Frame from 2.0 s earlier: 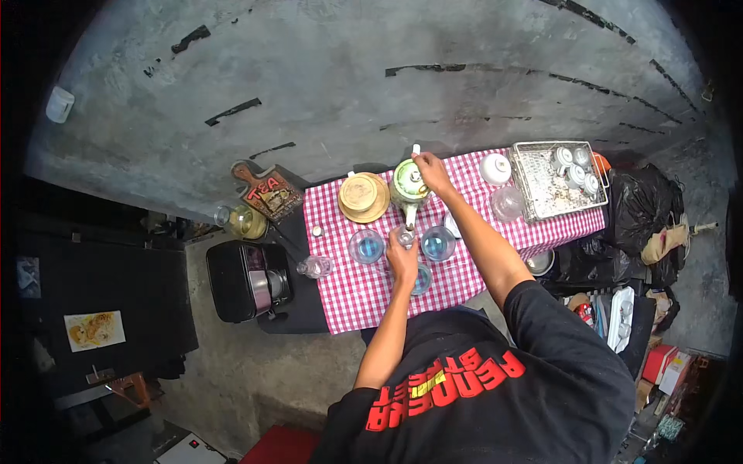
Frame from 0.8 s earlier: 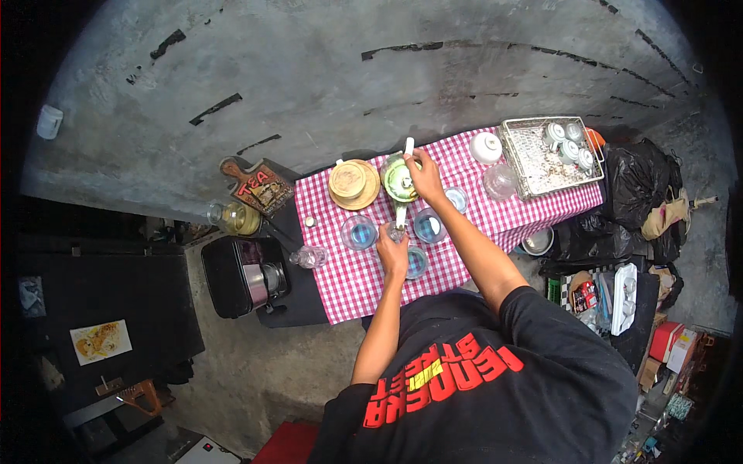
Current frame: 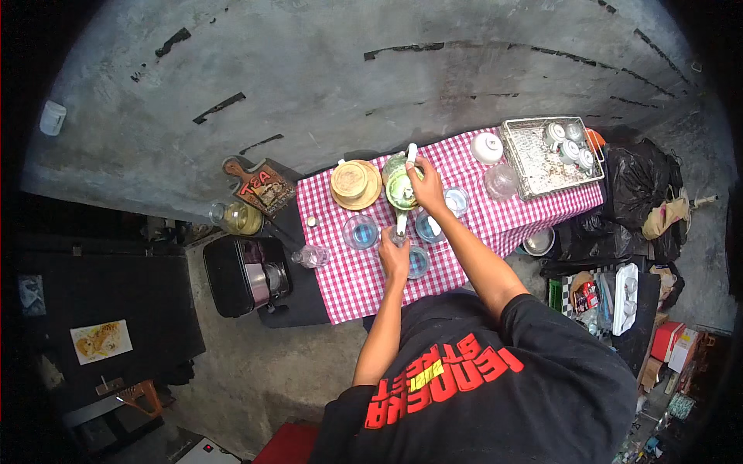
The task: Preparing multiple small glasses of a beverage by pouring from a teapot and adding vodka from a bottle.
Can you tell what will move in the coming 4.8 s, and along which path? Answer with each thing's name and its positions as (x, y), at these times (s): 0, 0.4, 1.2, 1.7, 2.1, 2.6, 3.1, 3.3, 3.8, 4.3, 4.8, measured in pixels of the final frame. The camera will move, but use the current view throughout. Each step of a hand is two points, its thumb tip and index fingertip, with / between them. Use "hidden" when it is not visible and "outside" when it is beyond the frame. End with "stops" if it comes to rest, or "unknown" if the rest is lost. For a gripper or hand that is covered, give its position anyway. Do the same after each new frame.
green patterned teapot: (403, 187) (402, 189) (400, 193) (400, 193) (400, 192) (400, 192) (401, 192) (401, 191) (403, 180) (404, 167) (406, 166)
small clear glass: (397, 235) (396, 238) (396, 240) (398, 239) (397, 238) (397, 238) (397, 238) (396, 238) (398, 227) (396, 217) (397, 218)
left hand: (405, 238)/(392, 227) (405, 239)/(391, 230) (404, 240)/(391, 232) (405, 241)/(392, 233) (405, 241)/(392, 232) (404, 241)/(392, 232) (404, 241)/(391, 232) (404, 240)/(391, 231) (406, 229)/(392, 218) (406, 221)/(391, 209) (404, 222)/(390, 210)
right hand: (406, 166)/(412, 159) (406, 169)/(411, 162) (406, 173)/(411, 166) (407, 177)/(411, 168) (407, 177)/(410, 168) (406, 177)/(412, 169) (406, 177)/(411, 167) (408, 173)/(413, 165) (409, 151)/(413, 151) (407, 135)/(413, 142) (408, 131)/(412, 140)

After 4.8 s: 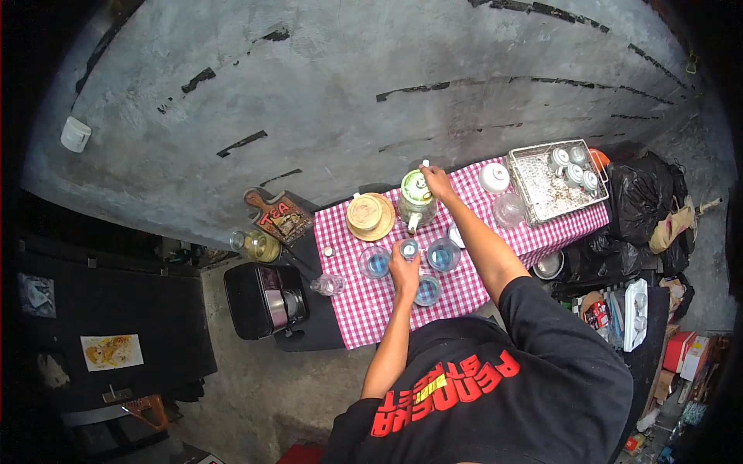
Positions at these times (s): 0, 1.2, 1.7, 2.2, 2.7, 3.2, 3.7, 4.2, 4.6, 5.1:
small clear glass: (409, 249) (401, 255) (392, 255) (392, 249) (383, 251) (379, 254) (389, 257) (398, 260) (400, 262) (405, 271)
left hand: (416, 253)/(403, 242) (410, 260)/(394, 247) (401, 263)/(386, 244) (390, 270)/(366, 244) (386, 271)/(368, 246) unknown
right hand: (418, 165)/(422, 172) (412, 247)/(410, 241) (397, 251)/(401, 238) (387, 253)/(397, 234) (381, 256)/(390, 236) (378, 262)/(386, 243) (398, 251)/(395, 248) (407, 254)/(402, 258) (418, 262)/(415, 256) (429, 258)/(430, 258)

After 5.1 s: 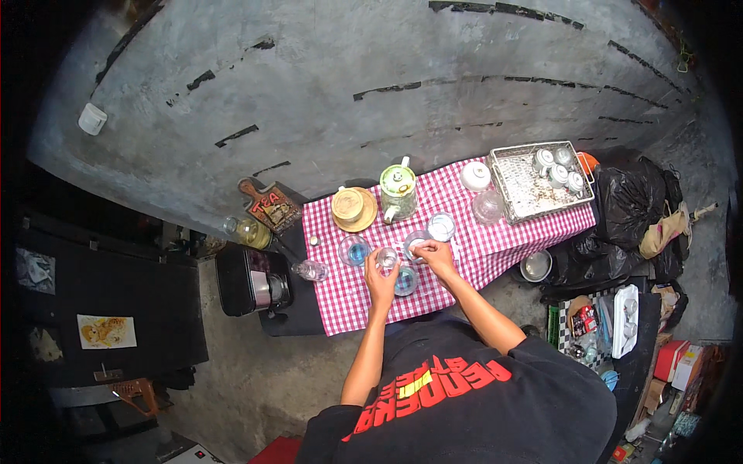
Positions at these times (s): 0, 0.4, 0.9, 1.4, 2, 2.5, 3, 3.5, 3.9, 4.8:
green patterned teapot: (398, 191) (398, 191) (398, 191) (398, 191) (402, 191) (393, 195) (391, 200) (393, 206) stops
small clear glass: (387, 259) (386, 254) (374, 241) (382, 237) (387, 243) (382, 244) (382, 248) (386, 250) stops
left hand: (399, 263)/(382, 248) (396, 259)/(381, 245) (384, 246)/(370, 232) (388, 244)/(377, 228) (394, 249)/(385, 233) (391, 251)/(378, 236) (393, 253)/(381, 238) (394, 256)/(384, 238) (394, 260)/(385, 241) (393, 262)/(386, 244)
right hand: (411, 248)/(413, 249) (416, 243)/(412, 246) (424, 223)/(416, 225) (421, 170)/(425, 173) (407, 163)/(417, 175) (398, 168)/(403, 172) (399, 176)/(408, 175) (397, 185)/(406, 181) (397, 189)/(406, 183) unknown

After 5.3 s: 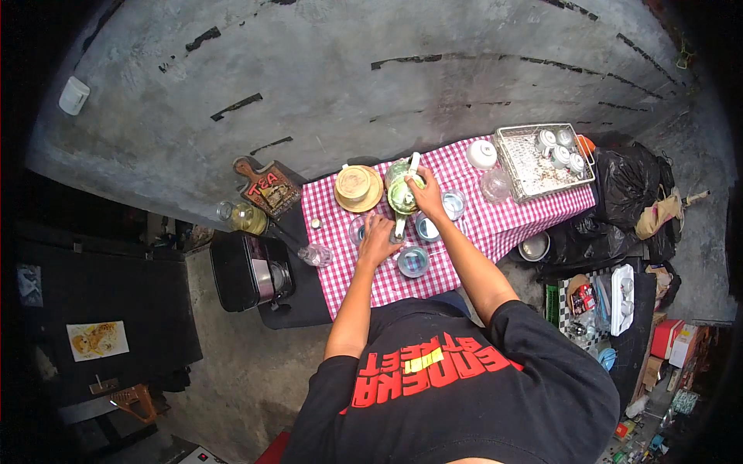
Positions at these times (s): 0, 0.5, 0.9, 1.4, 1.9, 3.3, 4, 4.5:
green patterned teapot: (403, 190) (404, 191) (403, 193) (404, 192) (403, 192) (402, 190) (406, 175) (405, 176)
right hand: (405, 177)/(412, 166) (405, 179)/(413, 168) (404, 182)/(412, 171) (406, 181)/(412, 171) (403, 183)/(411, 171) (403, 176)/(410, 165) (404, 146)/(409, 150) (405, 143)/(406, 153)

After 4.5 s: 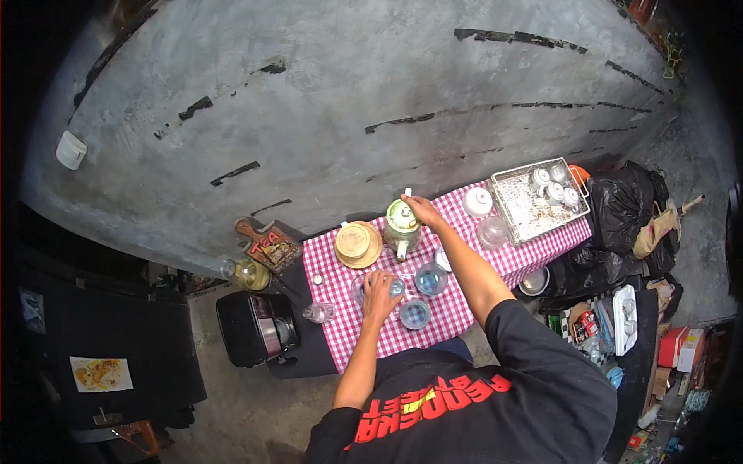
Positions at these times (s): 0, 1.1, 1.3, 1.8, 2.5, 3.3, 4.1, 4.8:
small clear glass: (396, 287) (414, 292) (418, 295) (431, 295) (428, 303) (425, 305) stops
left hand: (402, 295)/(394, 277) (423, 301)/(411, 283) (427, 309)/(414, 285) (418, 325)/(406, 292) stops
right hand: (401, 194)/(403, 203) (424, 291)/(419, 282) (425, 296)/(423, 283) (432, 303)/(435, 281) (429, 312)/(435, 286) (429, 315)/(434, 290) (426, 319)/(432, 294) (426, 320)/(432, 295)

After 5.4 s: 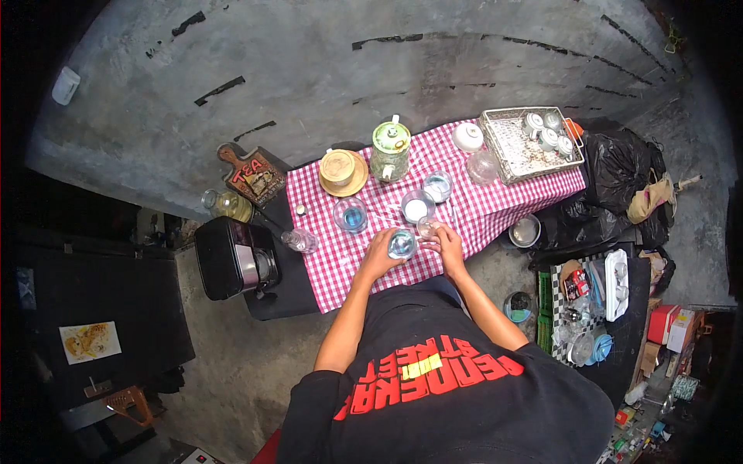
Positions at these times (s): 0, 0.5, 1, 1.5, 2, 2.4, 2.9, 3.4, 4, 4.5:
small clear glass: (427, 229) (429, 229) (427, 228) (410, 221) (393, 219) (380, 211) (373, 203) stops
left hand: (404, 262)/(396, 228) (407, 259)/(398, 227) (402, 258)/(395, 227) (415, 240)/(403, 210) (398, 228)/(391, 206) (389, 217)/(377, 199) (383, 207)/(370, 192) stops
right hand: (434, 226)/(428, 221) (440, 226)/(432, 222) (437, 224)/(430, 220) (420, 219)/(412, 215) (403, 214)/(397, 208) (405, 205)/(399, 203) (417, 156)/(413, 154) (401, 123)/(412, 124) (389, 128)/(390, 132) (387, 129)/(392, 129)

